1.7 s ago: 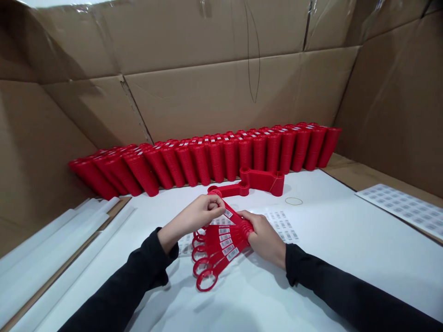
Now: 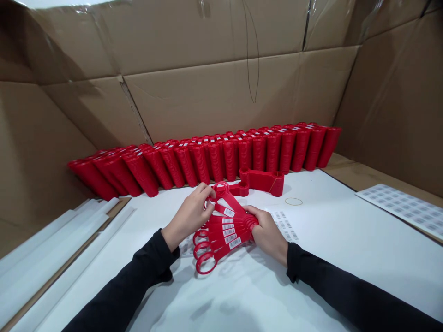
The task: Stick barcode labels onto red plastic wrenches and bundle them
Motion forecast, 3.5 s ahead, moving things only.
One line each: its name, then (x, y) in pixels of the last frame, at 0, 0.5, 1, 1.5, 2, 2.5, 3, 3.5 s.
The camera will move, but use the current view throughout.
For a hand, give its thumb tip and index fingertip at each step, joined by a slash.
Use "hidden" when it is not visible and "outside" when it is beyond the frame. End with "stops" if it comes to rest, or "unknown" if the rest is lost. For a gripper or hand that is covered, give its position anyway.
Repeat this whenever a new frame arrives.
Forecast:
fanned bunch of red plastic wrenches: (224, 231) (222, 241) (223, 238) (222, 243) (222, 242) (222, 242) (220, 244) (221, 238)
small white barcode label: (228, 212) (224, 230) (225, 229) (224, 231) (224, 231) (223, 230) (222, 232) (224, 229)
small white barcode label: hidden hidden (200, 209) (230, 216) (230, 216) (231, 215) (229, 213) (225, 222)
left hand: (212, 204)/(215, 202) (195, 217)/(196, 217) (202, 208)/(198, 211) (230, 211)/(224, 217) (230, 212)/(224, 218) (232, 212)/(226, 217) (225, 201)/(220, 190) (211, 199)/(202, 206)
right hand: (250, 228)/(233, 209) (248, 236)/(228, 221) (249, 232)/(230, 217) (247, 234)/(228, 220) (247, 234)/(229, 221) (247, 233)/(228, 219) (246, 235)/(225, 218) (248, 232)/(230, 214)

